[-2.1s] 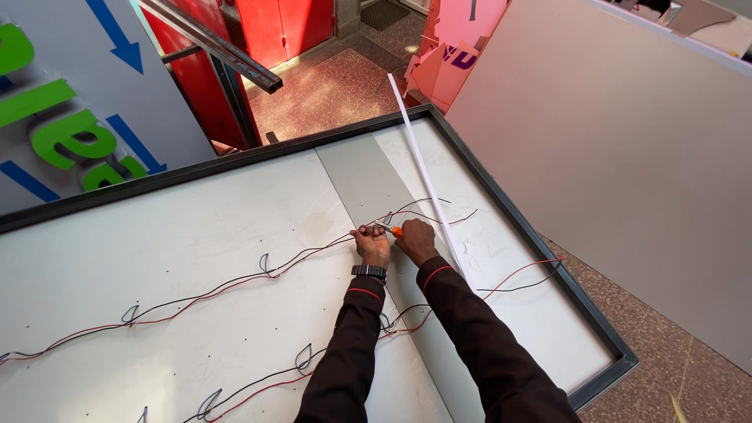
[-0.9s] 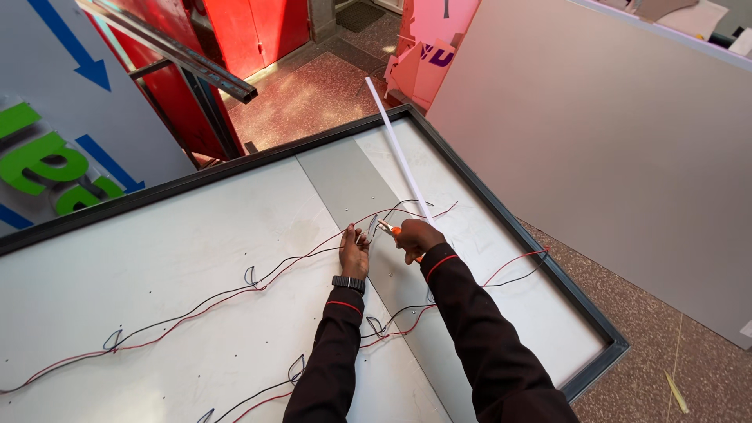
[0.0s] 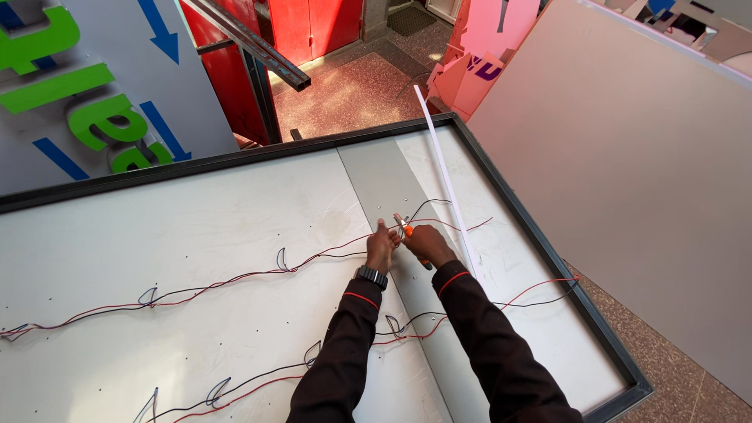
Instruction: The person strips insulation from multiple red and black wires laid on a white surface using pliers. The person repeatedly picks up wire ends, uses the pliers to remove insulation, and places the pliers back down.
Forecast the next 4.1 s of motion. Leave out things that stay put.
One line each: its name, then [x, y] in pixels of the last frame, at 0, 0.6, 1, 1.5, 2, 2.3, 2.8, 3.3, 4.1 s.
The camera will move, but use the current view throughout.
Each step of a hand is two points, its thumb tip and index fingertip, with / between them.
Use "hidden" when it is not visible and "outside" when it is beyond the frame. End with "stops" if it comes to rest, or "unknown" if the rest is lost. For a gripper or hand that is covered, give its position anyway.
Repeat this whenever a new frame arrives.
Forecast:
orange-handled pliers: [409, 230] [410, 232] [408, 231] [410, 231] [439, 234] [446, 236] stops
left hand: [380, 210]/[396, 224] [357, 230]/[377, 211] [352, 223]/[374, 210] [355, 222]/[377, 206] [402, 240]/[405, 234] [398, 224]/[403, 223] [400, 222]/[402, 218] [405, 232]/[411, 228] [386, 213]/[385, 210]
right hand: [396, 241]/[413, 247] [404, 237]/[416, 240] [396, 239]/[413, 239] [400, 238]/[414, 239] [431, 234]/[442, 230] [394, 234]/[396, 225] [402, 229]/[405, 233] [399, 232]/[400, 232] [398, 227]/[410, 239]

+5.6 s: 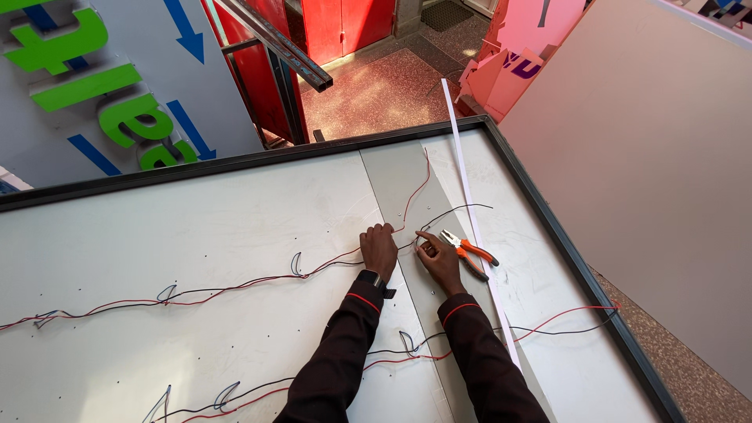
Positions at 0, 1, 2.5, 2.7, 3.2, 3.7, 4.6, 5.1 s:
left hand: [394, 236]/[395, 230] [413, 264]/[425, 235] [426, 236]/[429, 241] [428, 236]/[428, 243] [431, 248]/[430, 240] [426, 244]/[428, 240] [426, 245]/[433, 244] [427, 243]/[428, 247]
right hand: [413, 248]/[411, 229] [424, 237]/[419, 235] [419, 248]/[418, 247] [420, 242]/[419, 242] [420, 237]/[422, 239] [419, 239]/[419, 240] [429, 233]/[429, 235] [416, 253]/[418, 250]

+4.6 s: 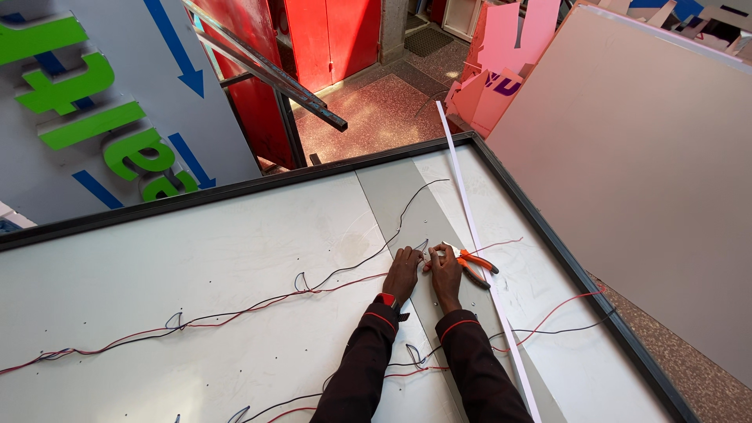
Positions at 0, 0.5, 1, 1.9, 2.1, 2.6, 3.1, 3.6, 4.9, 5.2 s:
right hand: [427, 243]/[428, 245] [416, 264]/[418, 261] [415, 258]/[417, 260] [427, 247]/[434, 242] [420, 263]/[421, 262] [412, 262]/[414, 260] [412, 260]/[414, 261] [422, 247]/[421, 254] [424, 249]/[418, 256] [413, 247]/[413, 251]

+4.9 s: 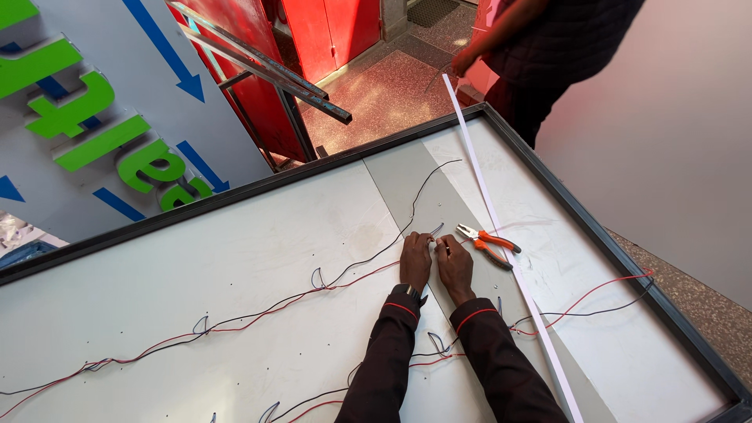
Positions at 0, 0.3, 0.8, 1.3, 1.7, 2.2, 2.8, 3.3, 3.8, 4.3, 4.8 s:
right hand: [438, 235]/[433, 243] [427, 234]/[427, 238] [429, 242]/[427, 243] [427, 237]/[430, 235] [426, 248]/[425, 232] [426, 234]/[426, 237] [431, 237]/[425, 245] [437, 236]/[435, 242] [430, 235]/[428, 234] [430, 247]/[429, 243] [432, 238]/[428, 247]

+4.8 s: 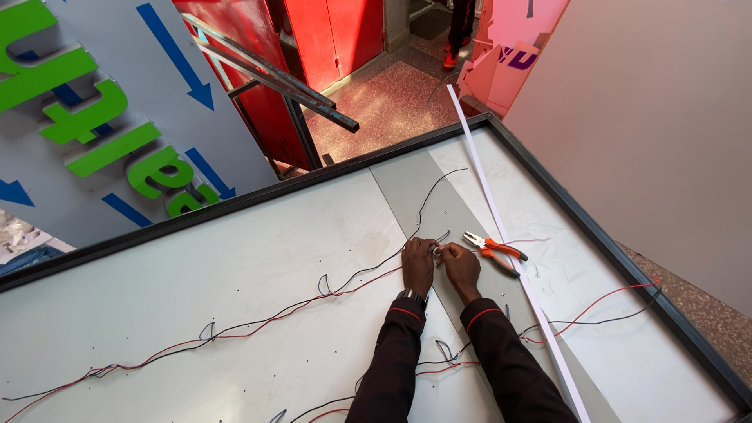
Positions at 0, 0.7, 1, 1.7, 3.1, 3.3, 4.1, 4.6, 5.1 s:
left hand: [439, 239]/[443, 241] [436, 235]/[441, 238] [438, 235]/[442, 238] [437, 236]/[439, 239] [425, 231]/[429, 222] [424, 235]/[422, 218] [424, 214]/[428, 213] [439, 218]/[432, 222] [432, 223]/[431, 220]
right hand: [436, 245]/[432, 254] [440, 241]/[437, 243] [438, 243]/[432, 251] [434, 238]/[435, 259] [429, 240]/[428, 234] [425, 236]/[426, 236] [418, 227]/[422, 227] [419, 227]/[426, 227] [423, 226]/[429, 228]

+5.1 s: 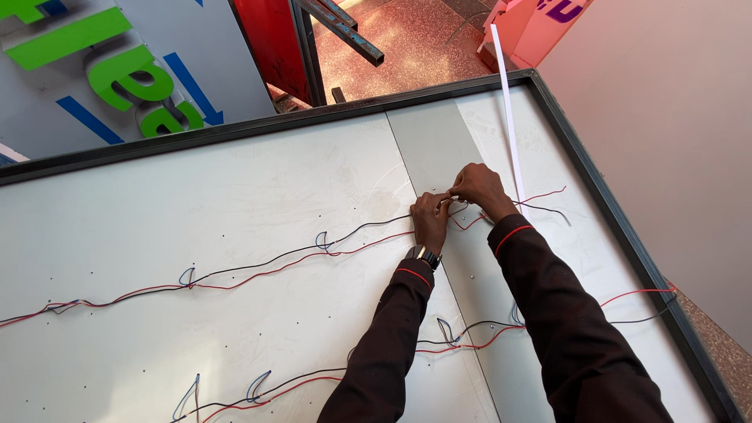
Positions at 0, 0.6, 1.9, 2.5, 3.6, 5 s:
right hand: [442, 195]/[448, 198] [448, 192]/[452, 198] [457, 193]/[460, 199] [458, 199]/[459, 202] [458, 196]/[460, 202] [458, 192]/[462, 198]

